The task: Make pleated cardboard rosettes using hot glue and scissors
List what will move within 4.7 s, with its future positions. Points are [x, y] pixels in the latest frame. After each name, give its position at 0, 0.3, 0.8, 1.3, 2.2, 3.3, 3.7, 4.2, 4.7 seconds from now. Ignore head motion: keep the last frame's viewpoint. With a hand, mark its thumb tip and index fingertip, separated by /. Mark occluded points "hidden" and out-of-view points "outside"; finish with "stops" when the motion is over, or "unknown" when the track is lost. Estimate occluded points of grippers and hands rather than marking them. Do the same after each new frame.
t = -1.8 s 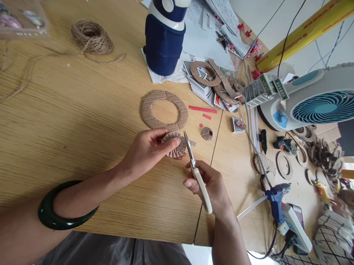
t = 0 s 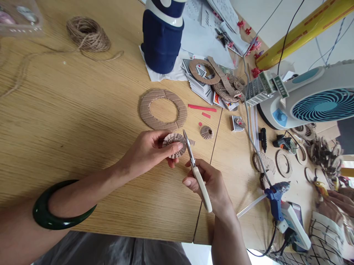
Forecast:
white-handled scissors: [194, 166] [193, 166] [194, 166] [195, 165] [197, 164] [210, 160] [199, 164] [195, 166] [194, 166]
pleated cardboard rosette with red centre: [175, 145] [174, 145] [174, 145] [173, 144] [174, 145] [184, 162] [175, 144] stops
left hand: [185, 145]/[180, 151] [185, 145]/[179, 150] [185, 145]/[178, 151] [184, 142]/[177, 151] [184, 145]/[173, 152] [194, 163]/[191, 162] [186, 143]/[182, 146] [185, 143]/[184, 146] [184, 144]/[181, 150]
right hand: [179, 179]/[186, 171] [178, 180]/[185, 172] [176, 180]/[188, 176] [179, 181]/[187, 170] [181, 175]/[188, 168] [190, 164]/[198, 154] [183, 176]/[189, 163] [180, 183]/[185, 170] [178, 182]/[184, 171]

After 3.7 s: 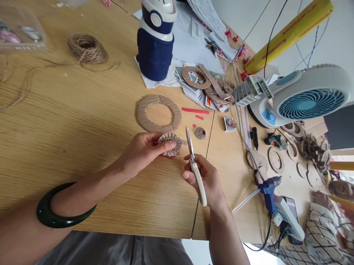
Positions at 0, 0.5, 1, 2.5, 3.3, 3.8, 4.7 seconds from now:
left hand: [180, 143]/[177, 146] [179, 143]/[179, 145] [179, 144]/[176, 149] [178, 138]/[175, 145] [178, 148]/[178, 153] [178, 150]/[176, 156] [177, 144]/[173, 153]
right hand: [178, 172]/[184, 162] [175, 178]/[181, 167] [174, 177]/[180, 168] [172, 176]/[181, 173] [174, 179]/[182, 172] [173, 182]/[184, 175] [173, 180]/[184, 176]

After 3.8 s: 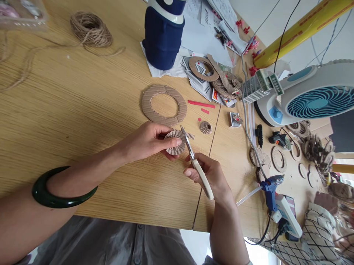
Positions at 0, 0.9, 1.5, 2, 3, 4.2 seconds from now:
white-handled scissors: [194, 159] [193, 159] [193, 160] [192, 159] [208, 151] [211, 164]
pleated cardboard rosette with red centre: [175, 142] [173, 138] [172, 140] [172, 141] [176, 162] [179, 149]
left hand: [185, 142]/[182, 148] [183, 136]/[179, 145] [182, 140]/[178, 148] [182, 140]/[177, 148] [184, 166]/[179, 168] [187, 151]/[182, 155]
right hand: [179, 173]/[189, 168] [178, 172]/[189, 169] [178, 173]/[191, 170] [177, 174]/[190, 170] [188, 157]/[196, 146] [195, 177]/[197, 166]

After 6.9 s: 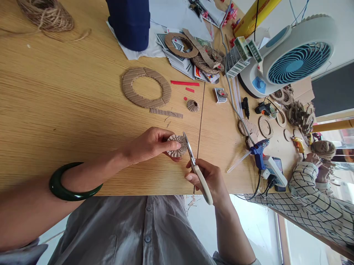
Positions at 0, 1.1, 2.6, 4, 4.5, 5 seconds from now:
white-handled scissors: [194, 163] [202, 164] [198, 133] [180, 143] [181, 144] [185, 147]
pleated cardboard rosette with red centre: [176, 146] [177, 152] [174, 132] [165, 120] [166, 121] [168, 124]
left hand: [184, 145]/[181, 154] [185, 154]/[181, 160] [180, 132]/[178, 131] [173, 118]/[169, 117] [174, 120]/[171, 117] [176, 123]/[174, 122]
right hand: [181, 176]/[187, 172] [189, 173]/[192, 168] [185, 136]/[190, 134] [162, 151]/[171, 146] [164, 150]/[173, 149] [168, 154]/[177, 153]

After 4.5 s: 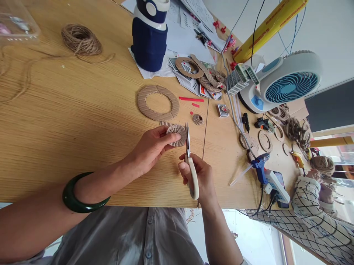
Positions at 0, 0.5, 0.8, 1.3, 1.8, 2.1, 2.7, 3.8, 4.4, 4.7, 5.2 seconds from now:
white-handled scissors: [189, 157] [192, 160] [199, 158] [201, 139] [206, 139] [199, 142] [202, 142] [195, 165] [196, 166] [197, 167] [204, 153]
pleated cardboard rosette with red centre: [176, 135] [178, 138] [178, 138] [182, 143] [187, 140] [180, 146] [183, 145] [181, 145] [181, 146] [181, 144] [184, 164]
left hand: [184, 135]/[181, 132] [186, 138]/[183, 136] [185, 137]/[183, 135] [189, 142]/[188, 140] [186, 134]/[189, 139] [186, 140]/[185, 140] [191, 145]/[188, 144] [189, 145]/[186, 145] [189, 146]/[188, 146] [189, 145]/[187, 146] [193, 164]/[188, 167]
right hand: [174, 163]/[180, 161] [177, 166]/[183, 165] [186, 162]/[189, 159] [188, 142]/[193, 138] [193, 140]/[197, 137] [186, 145]/[191, 140] [189, 144]/[194, 141] [181, 177]/[186, 169] [182, 175]/[186, 173] [185, 173]/[188, 172] [188, 160]/[195, 151]

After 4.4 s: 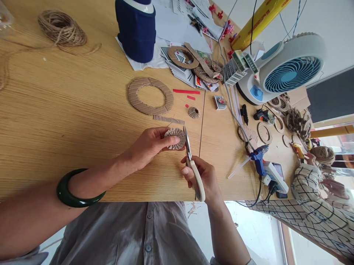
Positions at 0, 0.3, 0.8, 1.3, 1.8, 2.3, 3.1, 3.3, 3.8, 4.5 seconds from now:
white-handled scissors: [191, 160] [192, 160] [199, 146] [197, 147] [194, 165] [193, 165] [198, 164] [196, 164] stops
pleated cardboard rosette with red centre: [175, 139] [174, 137] [179, 157] [177, 145] stops
left hand: [183, 138]/[183, 139] [182, 137]/[181, 139] [188, 157]/[183, 160] [185, 143]/[180, 147] [184, 147]/[182, 147] [184, 147]/[181, 147] [185, 147]/[181, 147] [185, 148]/[182, 148] [186, 150]/[184, 152] [186, 150]/[183, 151]
right hand: [176, 169]/[182, 167] [180, 166]/[184, 166] [182, 153]/[190, 144] [184, 153]/[189, 148] [184, 179]/[187, 170] [182, 177]/[186, 171] [185, 176]/[190, 171] [183, 176]/[188, 169] [182, 175]/[187, 170] [181, 176]/[188, 172]

